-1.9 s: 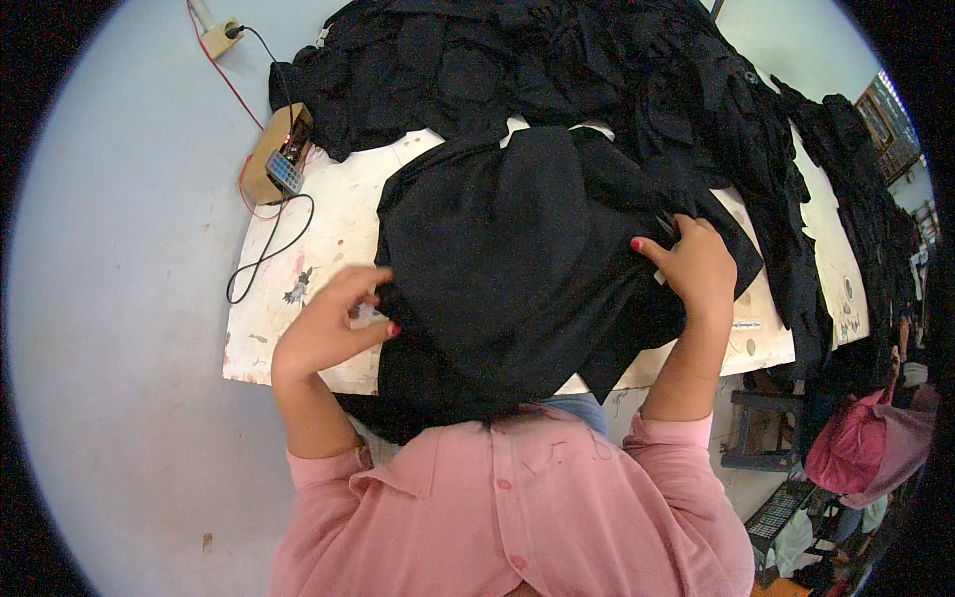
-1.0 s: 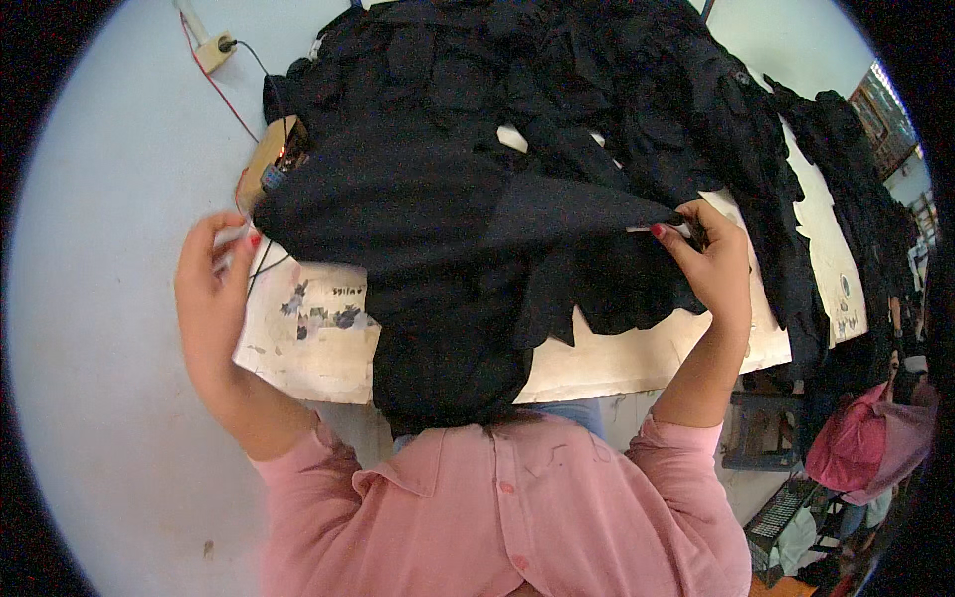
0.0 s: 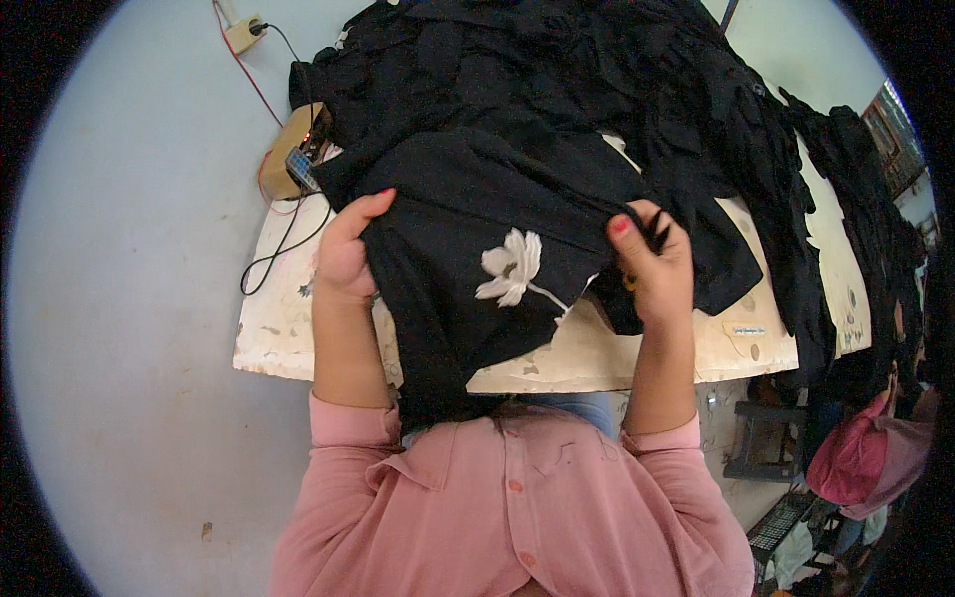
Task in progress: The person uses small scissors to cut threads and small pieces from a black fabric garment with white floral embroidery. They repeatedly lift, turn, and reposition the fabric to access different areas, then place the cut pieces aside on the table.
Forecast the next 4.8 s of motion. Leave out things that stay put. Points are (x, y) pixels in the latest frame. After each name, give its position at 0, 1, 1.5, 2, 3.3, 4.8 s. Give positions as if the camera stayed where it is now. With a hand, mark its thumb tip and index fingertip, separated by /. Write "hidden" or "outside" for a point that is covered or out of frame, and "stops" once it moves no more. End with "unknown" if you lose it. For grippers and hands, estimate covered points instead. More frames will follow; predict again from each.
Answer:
black shirt with white floral embroidery: (477, 246) (479, 256) (520, 216) (729, 362) (663, 488) hidden
black shirt with white floral embroidery: hidden hidden hidden (491, 130) (498, 130) (497, 238)
small yellow-handled thread scissors: (645, 246) hidden hidden hidden hidden (639, 134)
left hand: (380, 197)/(418, 178) (362, 187)/(392, 180) (317, 175)/(329, 148) (684, 407)/(713, 301) (497, 160)/(493, 145) (189, 313)/(203, 265)
right hand: (607, 217)/(608, 223) (597, 332)/(590, 305) (711, 199)/(713, 180) (815, 345)/(830, 312) (803, 503)/(818, 517) (592, 128)/(632, 103)

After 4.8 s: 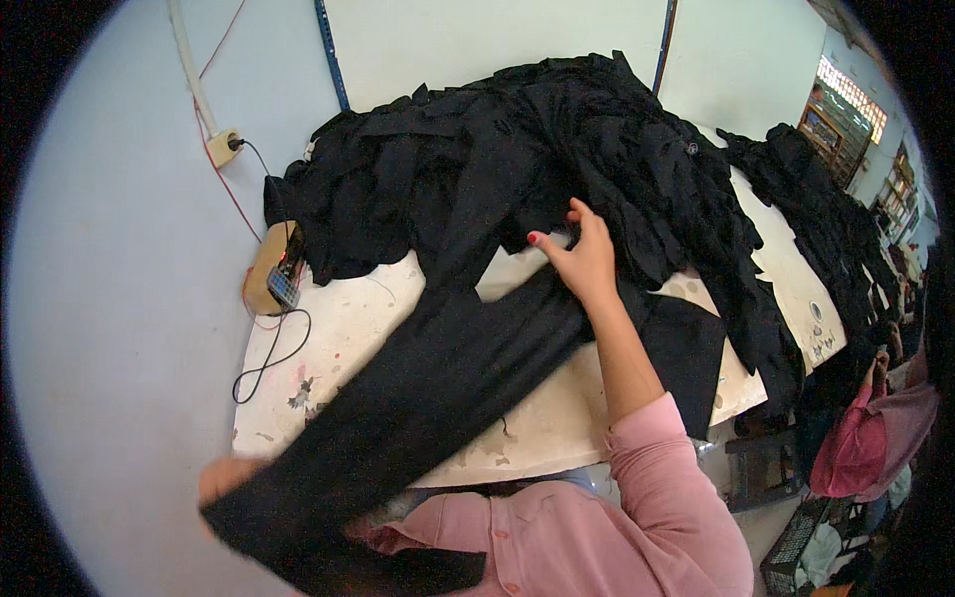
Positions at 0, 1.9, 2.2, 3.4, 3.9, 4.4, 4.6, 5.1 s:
black shirt with white floral embroidery: (448, 366) (441, 395) (460, 399) (469, 414) (462, 410) (460, 417) (462, 420) (467, 429)
small yellow-handled thread scissors: (575, 233) hidden (529, 339) (509, 359) (506, 357) (505, 361) (503, 363) (528, 362)
left hand: (196, 421)/(204, 379) (444, 336)/(429, 288) (461, 332)/(447, 324) (468, 365)/(472, 337) (466, 365)/(469, 337) (465, 368)/(470, 341) (469, 372)/(476, 344) (460, 363)/(469, 340)
right hand: (532, 237)/(566, 204) (480, 402)/(484, 365) (509, 329)/(515, 320) (512, 374)/(504, 333) (514, 373)/(502, 337) (514, 376)/(501, 343) (512, 378)/(498, 344) (500, 371)/(498, 334)

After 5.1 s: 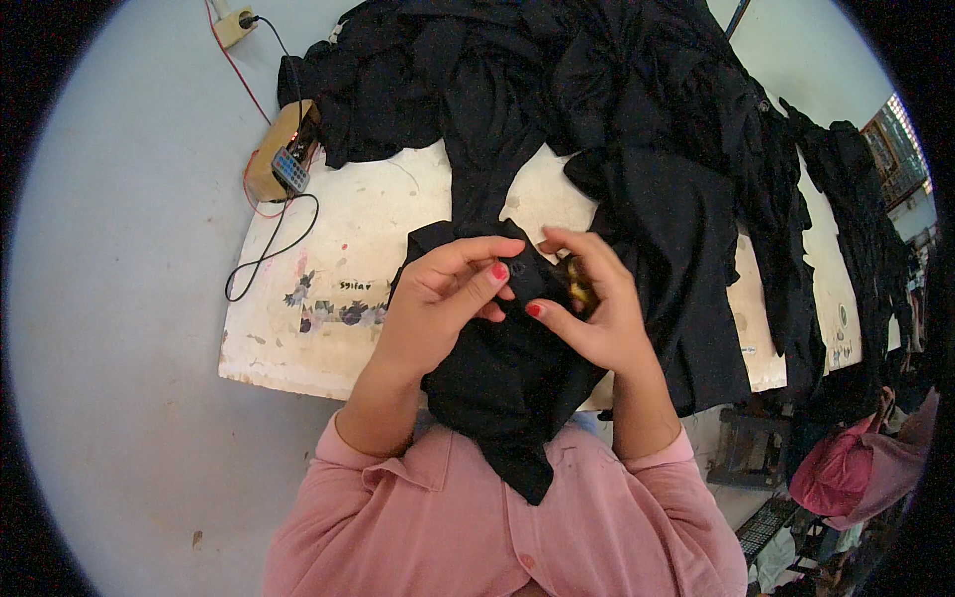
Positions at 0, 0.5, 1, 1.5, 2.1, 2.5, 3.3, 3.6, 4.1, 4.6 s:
black shirt with white floral embroidery: (507, 366) (496, 361) (499, 366) (505, 364) (510, 354) (505, 356) (533, 358) (500, 355) stops
small yellow-handled thread scissors: (576, 284) (546, 280) (539, 282) (573, 282) (580, 263) (543, 282) (609, 244) (588, 288) (603, 288) (614, 309)
left hand: (496, 271)/(510, 245) (478, 261)/(476, 219) (494, 269)/(494, 224) (507, 279)/(504, 233) (497, 269)/(490, 242) (500, 273)/(490, 245) (505, 327)/(507, 288) (464, 275)/(486, 274) (493, 270)/(484, 264) (485, 292)/(466, 283)
right hand: (540, 287)/(546, 243) (541, 296)/(550, 245) (534, 298)/(541, 254) (536, 285)/(566, 241) (554, 263)/(561, 232) (549, 302)/(549, 257) (585, 216)/(582, 203) (536, 292)/(533, 263) (558, 273)/(576, 231) (576, 290)/(566, 281)

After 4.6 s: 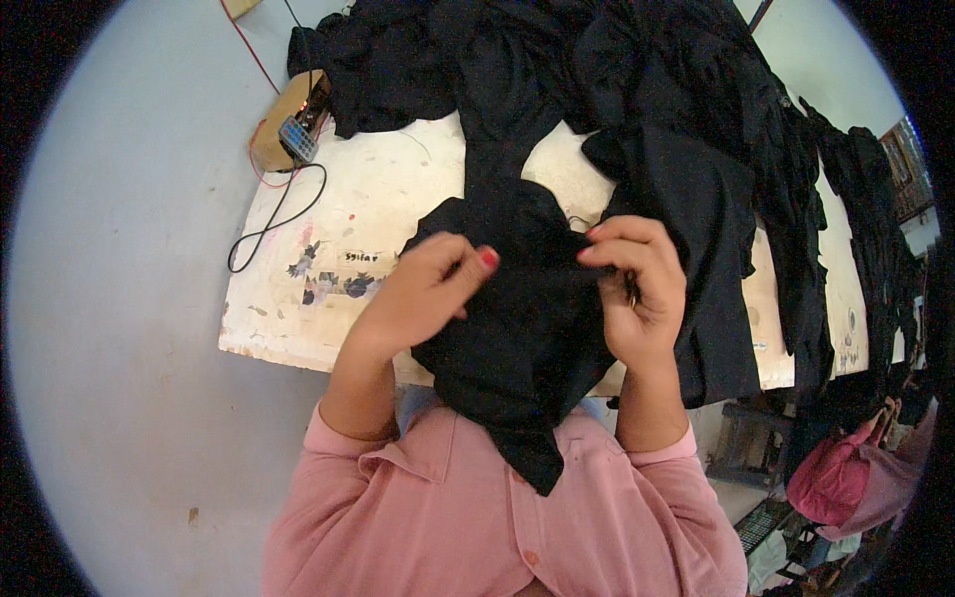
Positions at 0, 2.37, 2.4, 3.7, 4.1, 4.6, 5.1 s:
black shirt with white floral embroidery: (515, 328) (531, 321) (530, 322) (508, 307) (504, 303) (501, 308) (520, 327)
small yellow-handled thread scissors: (633, 290) hidden hidden (571, 300) (594, 251) (593, 275) (605, 263)
left hand: (496, 266)/(477, 256) (505, 279)/(491, 150) (502, 266)/(480, 146) (485, 211)/(401, 126) (458, 195)/(439, 153) (468, 216)/(466, 192) (509, 243)/(522, 214)
right hand: (593, 267)/(584, 256) (582, 255)/(576, 232) (590, 248)/(586, 223) (580, 232)/(591, 227) (571, 239)/(593, 216) (537, 256)/(579, 214) (556, 237)/(593, 206)

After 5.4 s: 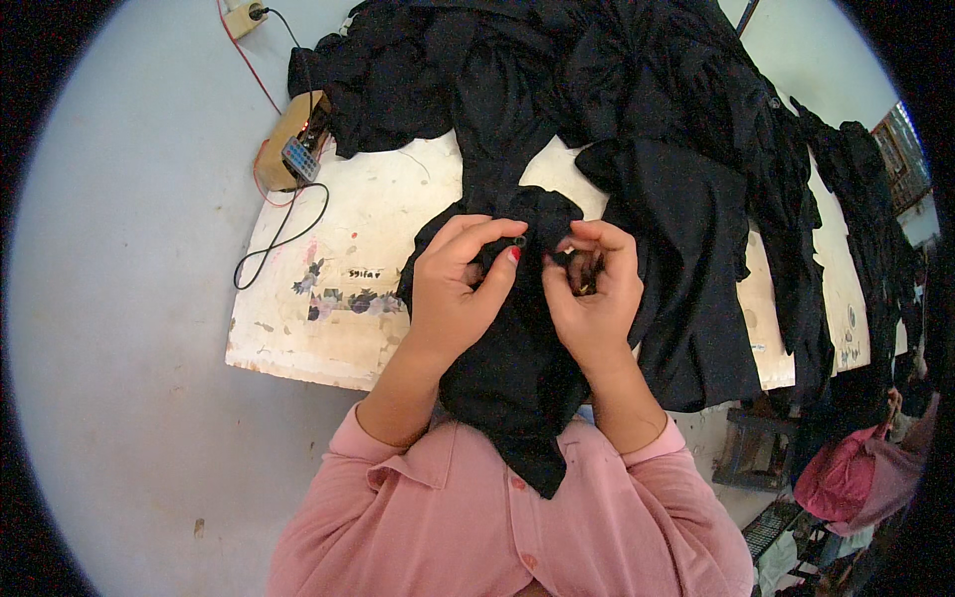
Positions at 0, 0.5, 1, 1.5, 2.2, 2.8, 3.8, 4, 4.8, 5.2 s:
black shirt with white floral embroidery: (515, 343) (524, 336) (522, 343) (522, 346) (511, 357) (505, 320) (538, 211) (567, 220) (514, 132) (451, 154)
small yellow-handled thread scissors: (583, 273) (616, 271) (579, 271) (599, 253) (563, 286) hidden hidden hidden hidden hidden
left hand: (509, 252)/(515, 225) (516, 256)/(517, 220) (514, 253)/(518, 220) (516, 251)/(512, 244) (514, 257)/(502, 222) (352, 191)/(346, 150) (362, 190)/(339, 128) (497, 243)/(484, 182) outside outside
right hand: (546, 257)/(581, 224) (568, 246)/(583, 226) (540, 258)/(535, 240) (541, 257)/(539, 241) (530, 266)/(536, 253) (614, 282)/(607, 256) (862, 271)/(852, 249) (852, 311)/(843, 298) (787, 143)/(807, 142) (506, 239)/(524, 206)

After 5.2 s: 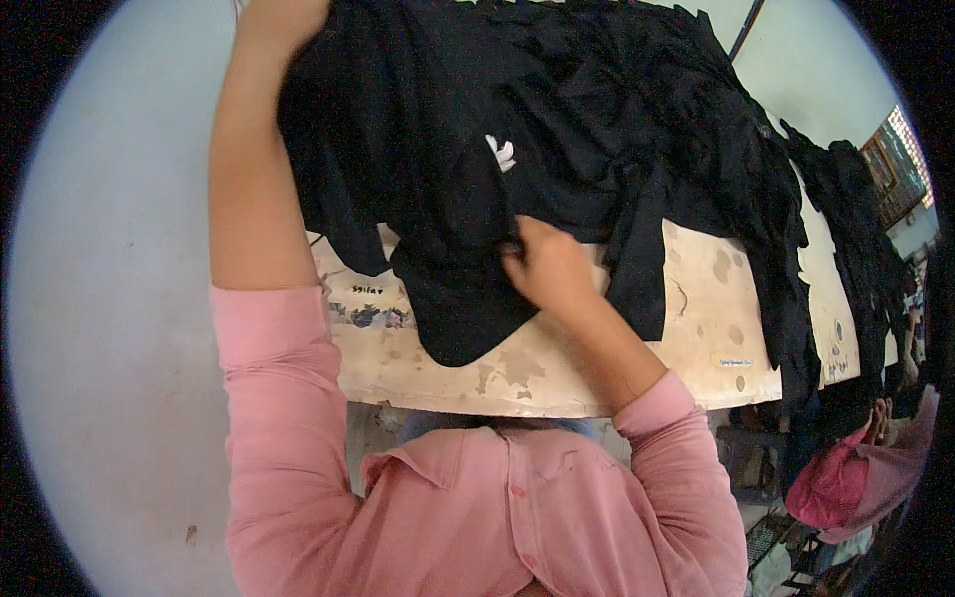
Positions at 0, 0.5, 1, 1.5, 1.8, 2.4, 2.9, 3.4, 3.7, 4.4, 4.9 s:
black shirt with white floral embroidery: (455, 179) (491, 196) (508, 249) (481, 202) (477, 261) (480, 243) (467, 296) (441, 231) (448, 246) (522, 284) (489, 281)
small yellow-handled thread scissors: hidden hidden hidden (735, 263) (738, 214) (758, 200) (584, 246) (600, 246) (612, 246) (837, 242) (748, 256)
left hand: (311, 7)/(303, 5) (390, 66)/(371, 67) (518, 206)/(487, 146) (244, 89)/(254, 74) (218, 141)/(214, 143) (321, 229)/(306, 189) (408, 272)/(434, 259) (389, 229)/(385, 217) (380, 320)/(375, 311) (329, 289)/(340, 285) (458, 230)/(484, 222)
right hand: (504, 260)/(521, 230) (668, 158)/(686, 141) (623, 231)/(644, 212) (728, 231)/(731, 225) (711, 209)/(729, 188) (713, 180)/(726, 168) (552, 264)/(563, 230) (553, 322)/(575, 313) (581, 265)/(585, 220) (818, 203)/(824, 199) (462, 436)/(453, 415)

